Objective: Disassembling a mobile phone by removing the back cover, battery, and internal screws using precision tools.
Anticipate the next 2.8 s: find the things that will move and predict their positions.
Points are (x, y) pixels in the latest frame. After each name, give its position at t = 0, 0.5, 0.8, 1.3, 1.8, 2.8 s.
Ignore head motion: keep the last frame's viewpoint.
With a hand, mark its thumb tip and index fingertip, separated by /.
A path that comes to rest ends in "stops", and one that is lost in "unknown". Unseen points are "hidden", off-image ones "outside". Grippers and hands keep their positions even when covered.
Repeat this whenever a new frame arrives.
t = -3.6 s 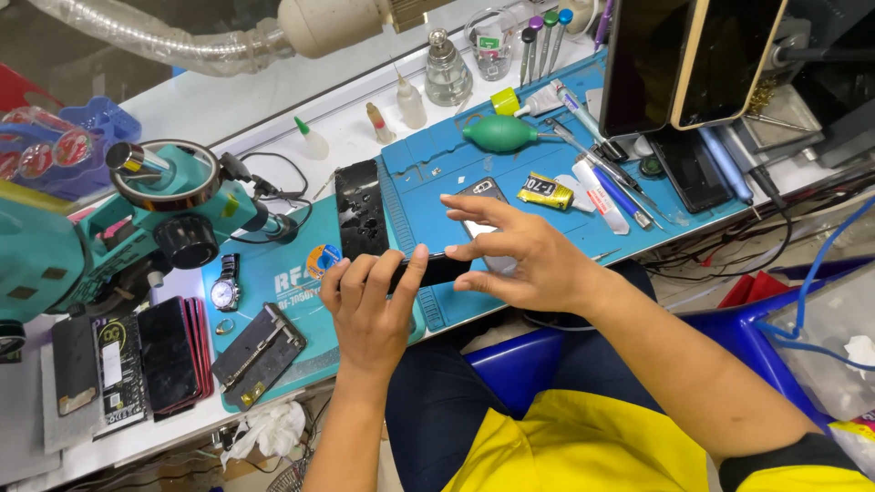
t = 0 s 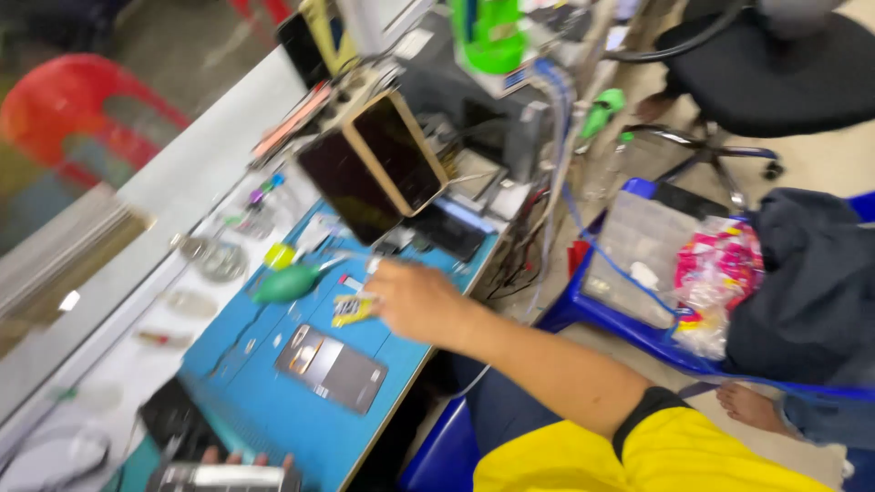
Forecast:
opened smartphone body without back cover: (226, 480) outside outside outside outside outside
yellow T-7000 glue tube: (353, 309) (353, 309) (353, 309) (353, 309) (353, 309) (357, 288)
left hand: outside/(243, 437) outside/(215, 472) unknown
right hand: (378, 302)/(385, 301) (400, 310)/(404, 302) (382, 317)/(396, 313) (416, 280)/(402, 278) (385, 319)/(399, 301) (379, 300)/(378, 278)

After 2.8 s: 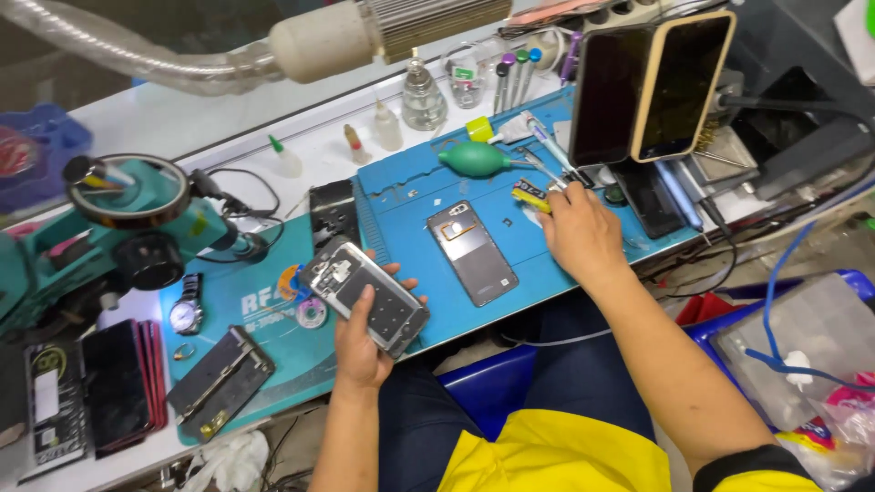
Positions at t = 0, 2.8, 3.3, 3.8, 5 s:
opened smartphone body without back cover: (362, 297) hidden hidden (379, 270) (440, 294)
yellow T-7000 glue tube: (532, 197) hidden hidden (460, 289) (500, 297)
right hand: (541, 219)/(553, 200) (459, 301)/(448, 291) (454, 285)/(470, 310) (477, 297)/(479, 297) (515, 319)/(517, 320)

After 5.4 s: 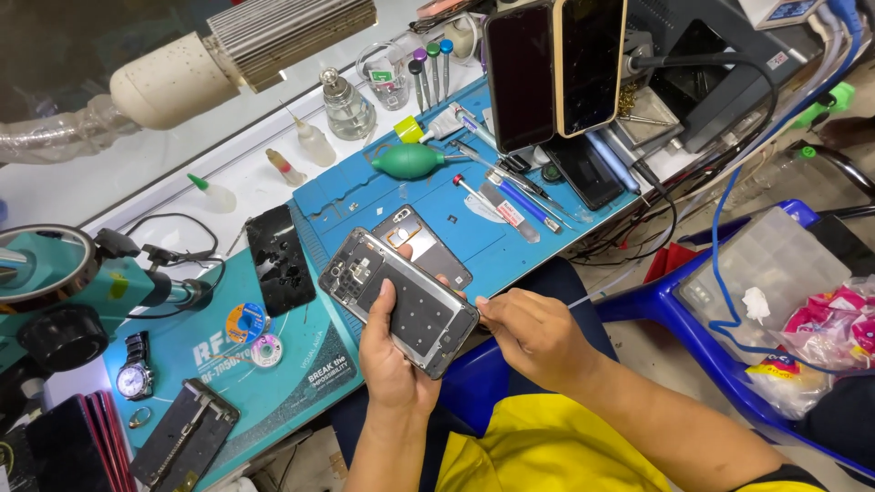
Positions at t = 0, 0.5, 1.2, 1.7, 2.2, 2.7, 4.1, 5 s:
opened smartphone body without back cover: (398, 302) (386, 306) (369, 309) (203, 324) (347, 269) (351, 306) (338, 298) (331, 297)
yellow T-7000 glue tube: (451, 294) (448, 294) hidden hidden hidden (387, 289) (450, 223) (467, 216)
left hand: (383, 285)/(407, 251) (382, 295)/(400, 252) (356, 297)/(379, 269) (267, 232)/(256, 200) (322, 278)/(351, 246) (336, 289)/(360, 251) (328, 288)/(343, 252) (299, 288)/(331, 241)
right hand: (487, 313)/(480, 308) (459, 310)/(452, 313) (439, 325)/(455, 334) (547, 342)/(553, 356) (511, 224)/(526, 216) (504, 240)/(517, 232) (486, 201)/(433, 204) (481, 221)/(463, 189)

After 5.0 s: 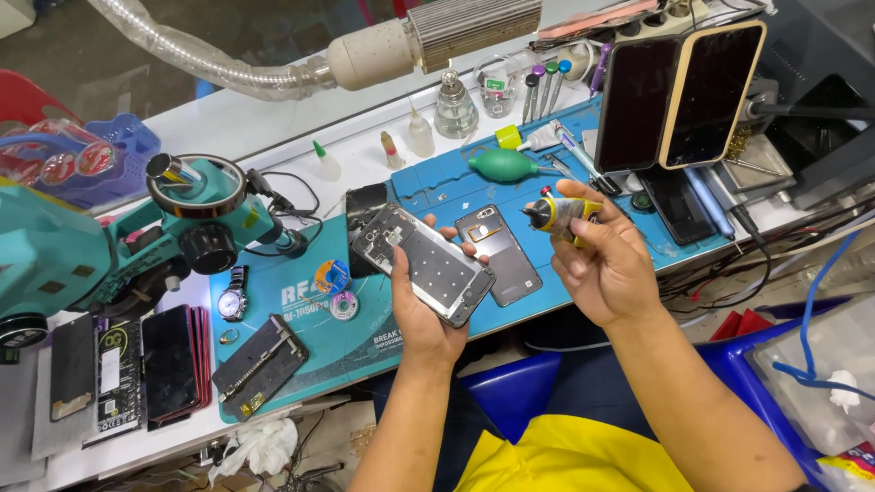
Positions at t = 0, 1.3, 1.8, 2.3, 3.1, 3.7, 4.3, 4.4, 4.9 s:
opened smartphone body without back cover: (421, 264) (420, 261) (416, 244) (417, 248) (415, 260) (425, 258) (429, 259) (429, 253) (400, 250)
yellow T-7000 glue tube: (563, 215) (569, 248) (539, 279) (519, 296) (547, 266) (517, 245) (559, 233) (566, 232) (592, 224)
left hand: (400, 248)/(430, 216) (393, 244)/(423, 216) (363, 270)/(412, 197) (368, 277)/(411, 197) (369, 270)/(409, 229) (428, 226)/(439, 255) (429, 227)/(432, 255) (429, 227)/(435, 254) (385, 243)/(393, 206)
right hand: (576, 221)/(565, 190) (598, 260)/(565, 237) (566, 279)/(512, 259) (521, 287)/(492, 284) (547, 259)/(522, 243) (476, 251)/(481, 235) (479, 250)/(485, 237) (477, 251)/(485, 237) (613, 196)/(597, 214)

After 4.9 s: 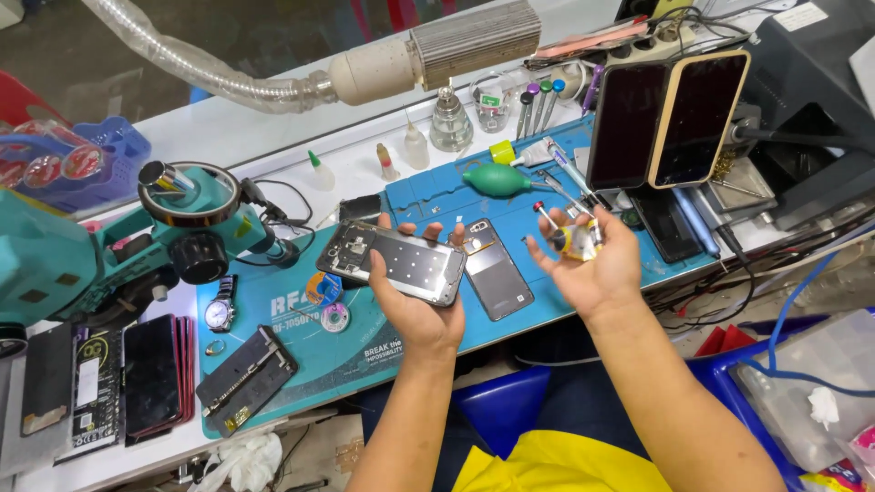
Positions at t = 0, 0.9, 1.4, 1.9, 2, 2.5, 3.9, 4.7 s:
opened smartphone body without back cover: (391, 261) (404, 259) (398, 262) (399, 263) (399, 262) (399, 263) (417, 264) (434, 265)
yellow T-7000 glue tube: (580, 241) (550, 259) (513, 295) (511, 301) (513, 301) (516, 300) (543, 256) (538, 256)
left hand: (376, 254)/(385, 218) (375, 259)/(399, 205) (359, 289)/(373, 209) (360, 290)/(372, 208) (361, 290)/(373, 209) (360, 293)/(371, 210) (363, 286)/(406, 198) (379, 284)/(430, 199)
right hand: (600, 213)/(585, 230) (560, 257)/(541, 234) (510, 308)/(512, 280) (503, 308)/(505, 291) (504, 306)/(506, 290) (506, 301)/(508, 288) (536, 253)/(538, 247) (530, 252)/(535, 246)

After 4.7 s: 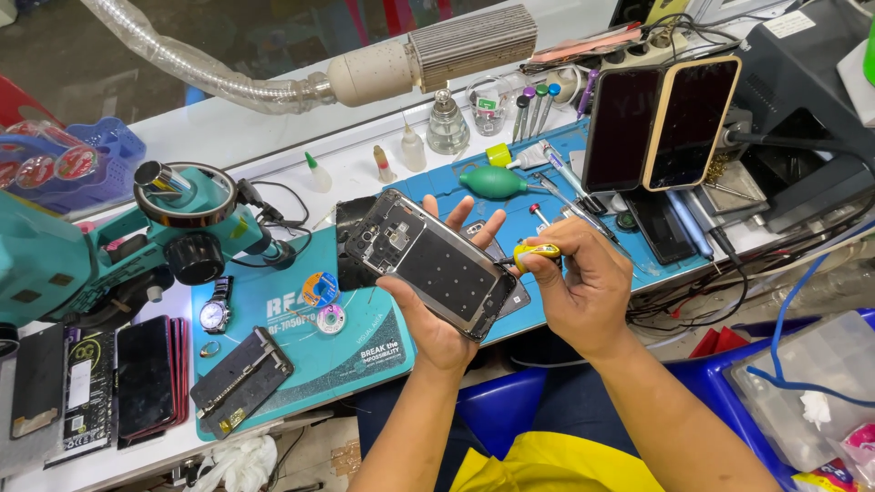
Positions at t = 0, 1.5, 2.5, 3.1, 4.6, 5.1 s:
opened smartphone body without back cover: (431, 264) (470, 278) (489, 300) (497, 307) (506, 308) (500, 299)
yellow T-7000 glue tube: (535, 254) (545, 239) (546, 222) (542, 212) (506, 231) (496, 247)
left hand: (375, 283)/(426, 197) (396, 281)/(490, 203) (428, 296)/(513, 237) (442, 303)/(520, 246) (462, 304)/(553, 289) (440, 291)/(545, 271)
right hand: (526, 251)/(531, 245) (538, 237)/(542, 231) (542, 226)/(539, 225) (536, 214)/(539, 216) (502, 235)/(509, 232) (484, 249)/(489, 243)

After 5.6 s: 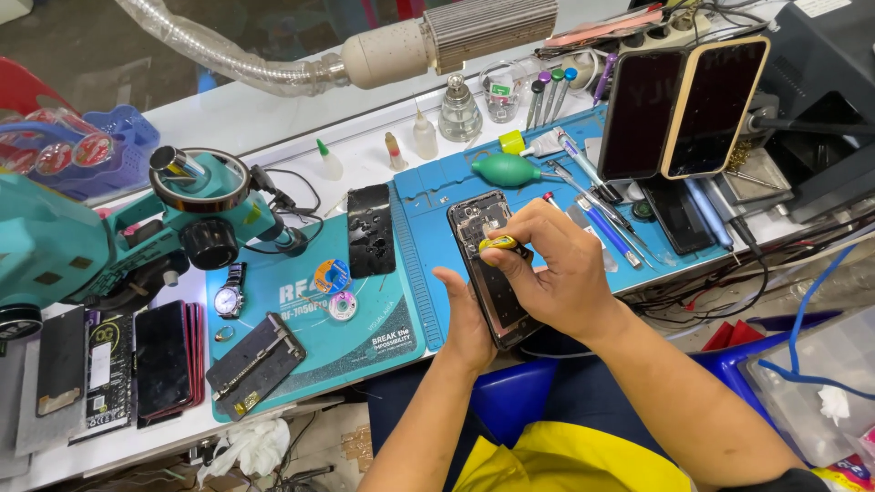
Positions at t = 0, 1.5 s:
opened smartphone body without back cover: (495, 269) (456, 237)
yellow T-7000 glue tube: (499, 245) (494, 282)
left hand: (425, 262)/(536, 260) (400, 244)/(484, 201)
right hand: (487, 246)/(494, 242) (475, 284)/(480, 278)

